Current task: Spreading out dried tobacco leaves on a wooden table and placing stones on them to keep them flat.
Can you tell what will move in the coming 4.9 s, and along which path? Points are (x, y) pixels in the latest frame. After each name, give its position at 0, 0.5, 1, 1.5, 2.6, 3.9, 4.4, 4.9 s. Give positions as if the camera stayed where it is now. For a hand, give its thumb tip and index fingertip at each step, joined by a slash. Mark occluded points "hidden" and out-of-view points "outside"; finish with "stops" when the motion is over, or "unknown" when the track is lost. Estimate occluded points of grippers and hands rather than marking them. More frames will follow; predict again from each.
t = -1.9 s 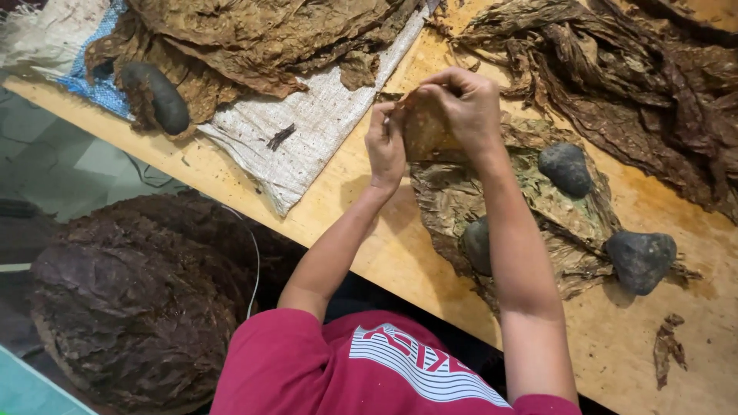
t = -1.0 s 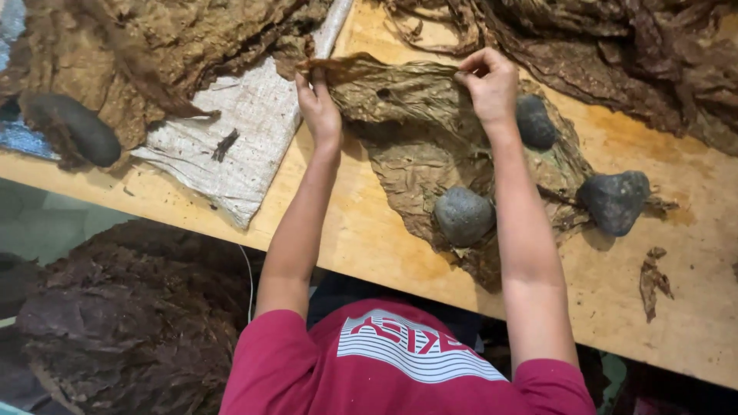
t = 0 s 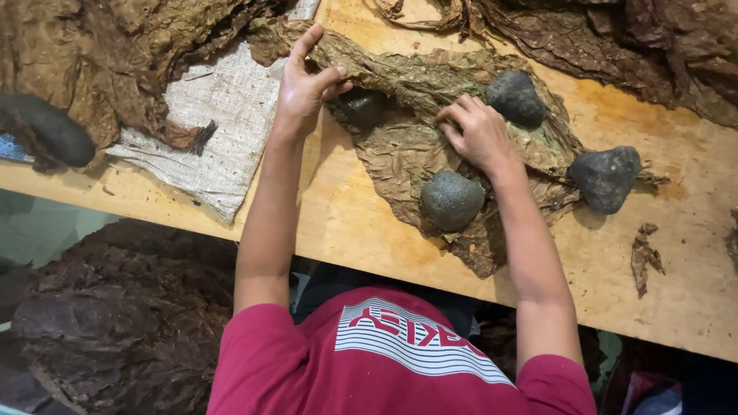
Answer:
greenish-brown tobacco leaf: (424, 88) (432, 84) (439, 80) (437, 84) (442, 131) (452, 140) (443, 135) (443, 135)
round grey stone: (451, 201) (451, 201) (451, 201) (451, 201) (451, 201) (450, 198) (455, 201) (467, 165)
left hand: (347, 73)/(321, 29) (344, 55)/(320, 21) (355, 28)/outside (344, 33)/(323, 12) (444, 96)/(437, 64) (457, 156)/(458, 110) (445, 170)/(466, 133) (441, 181)/(458, 111)
right hand: (444, 129)/(439, 118) (438, 125)/(443, 110) (453, 105)/(458, 101) (436, 122)/(444, 94) (455, 165)/(444, 153) (466, 200)/(476, 167) (434, 225)/(473, 178) (443, 187)/(499, 143)

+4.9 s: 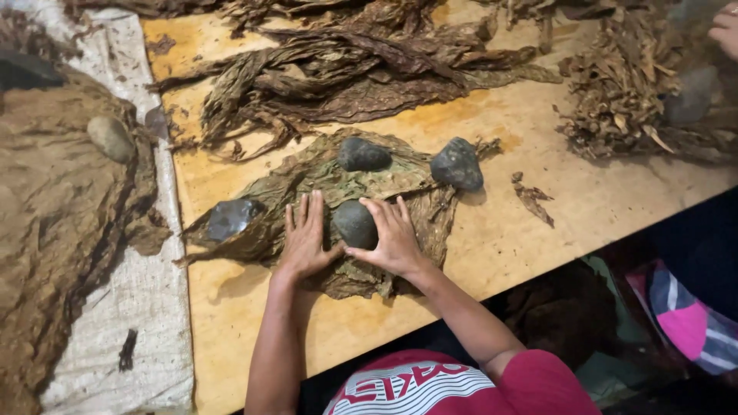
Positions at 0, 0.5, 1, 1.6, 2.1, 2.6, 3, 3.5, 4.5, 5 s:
left hand: (347, 249)/(322, 193) (259, 209)/(254, 197) (282, 197)/(278, 197) (264, 189)/(255, 193) (288, 177)/(274, 176) (292, 161)/(286, 159) (286, 164)/(277, 159) (254, 188)/(254, 180) (227, 219)/(213, 218) (217, 203)/(211, 210)
right hand: (346, 254)/(360, 199) (324, 245)/(326, 207) (287, 226)/(288, 203) (272, 247)/(280, 198) (267, 247)/(285, 201) (275, 243)/(282, 196) (272, 239)/(268, 202) (273, 242)/(259, 208) (265, 255)/(263, 205) (272, 255)/(259, 207)

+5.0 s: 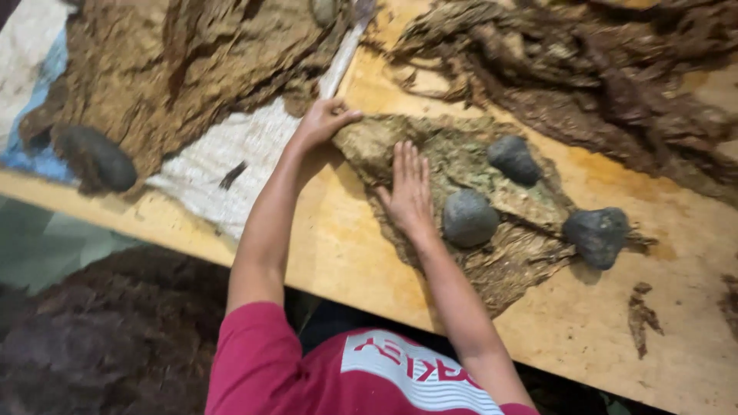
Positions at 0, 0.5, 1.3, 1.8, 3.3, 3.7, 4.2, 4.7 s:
glossy angular black stone: hidden hidden hidden (355, 137) (323, 175) (375, 137) (370, 133) (370, 142)
left hand: (367, 115)/(355, 118) (369, 115)/(355, 123) (334, 93)/(328, 98) (361, 148)/(359, 126) (349, 192)/(309, 154) (396, 163)/(373, 115) (389, 151)/(368, 116) (413, 48)/(406, 29)
right hand: (375, 189)/(398, 144) (378, 189)/(397, 142) (375, 191)/(399, 145) (369, 189)/(406, 144) (370, 184)/(380, 151) (398, 169)/(420, 138) (379, 179)/(389, 148) (381, 185)/(390, 153)

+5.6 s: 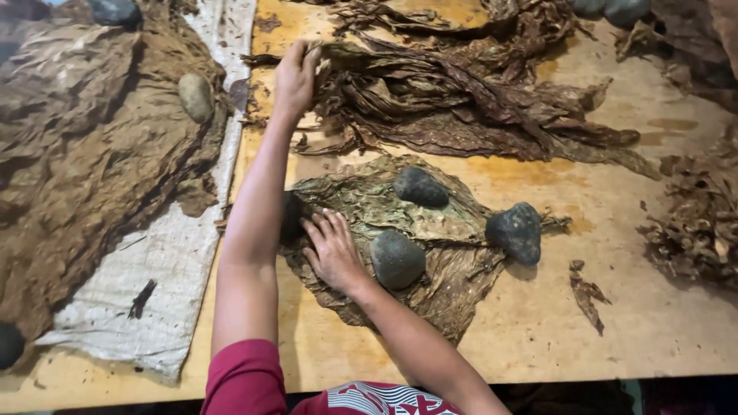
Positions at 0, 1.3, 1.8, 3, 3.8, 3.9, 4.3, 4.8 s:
long dark brown tobacco leaf: (507, 106) (507, 106) (480, 82) (480, 170) (394, 241) (394, 236) (434, 273) (423, 265)
left hand: (317, 50)/(321, 53) (359, 233)/(357, 214) (350, 229)/(349, 213) (356, 229)/(356, 214) (392, 197)/(395, 188) (393, 194)/(389, 180) (434, 272)/(443, 244) (423, 242)/(419, 226)
right hand: (304, 248)/(303, 220) (339, 219)/(352, 177) (464, 98)/(473, 76) (499, 187)/(507, 167) (393, 324)/(396, 289) (407, 313)/(406, 288) (498, 289)/(507, 275) (570, 272)/(586, 268)

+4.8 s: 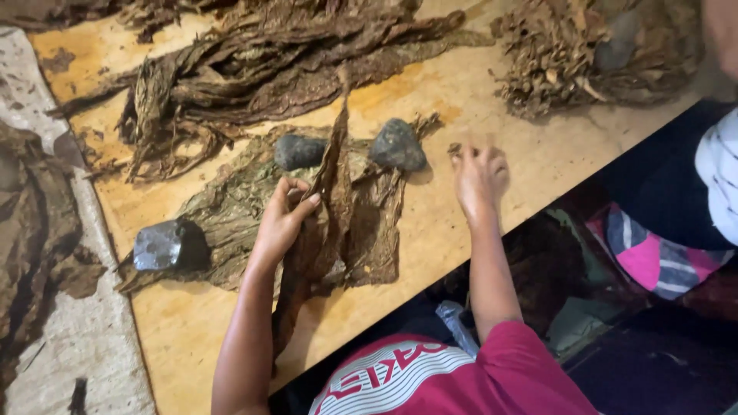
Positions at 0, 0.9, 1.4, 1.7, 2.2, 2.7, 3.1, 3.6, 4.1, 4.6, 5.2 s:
long dark brown tobacco leaf: (317, 219) (312, 223) (313, 226) (312, 223) (322, 241) (322, 239) (319, 221) (315, 212) (299, 221) stops
left hand: (314, 199)/(304, 188) (319, 201)/(309, 176) (290, 191)/(290, 170) (292, 193)/(291, 202) (327, 206)/(323, 204) (319, 203)/(311, 203) (301, 153)/(304, 153) (316, 144)/(315, 124) (379, 191)/(360, 160) (383, 192)/(364, 160) (384, 187)/(365, 156)
right hand: (450, 159)/(462, 149) (427, 189)/(437, 166) (369, 200)/(370, 196) (371, 214)/(370, 202) (374, 202)/(375, 193) (394, 206)/(388, 200) (389, 217)/(415, 212) (427, 207)/(428, 192) (523, 227)/(525, 234) (523, 187)/(520, 188) (540, 204)/(540, 199)

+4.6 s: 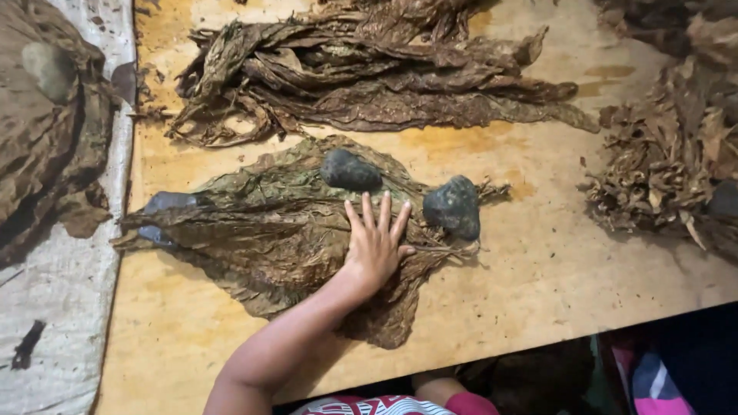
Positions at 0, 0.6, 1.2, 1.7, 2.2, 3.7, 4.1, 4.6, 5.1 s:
triangular speckled grey stone: (452, 207) (452, 207) (452, 207) (452, 207) (452, 207) (456, 211) (520, 222) (456, 213) (448, 218)
long dark brown tobacco leaf: (311, 240) (311, 240) (305, 243) (298, 275) (325, 240) (315, 238) stops
left hand: (413, 252)/(407, 209) (416, 246)/(409, 204) (393, 236)/(390, 223) (386, 246)/(376, 247) (390, 182)/(365, 170) (423, 247)/(409, 200) (435, 243)/(425, 198) (439, 246)/(418, 187) (391, 229)/(400, 210)
right hand: (562, 294)/(559, 293) (575, 322)/(577, 315) (543, 342)/(565, 349) (395, 264)/(462, 254) (395, 259)/(430, 223) (441, 235)/(463, 197) (495, 224)/(551, 217) (424, 234)/(475, 200) (421, 246)/(462, 208)

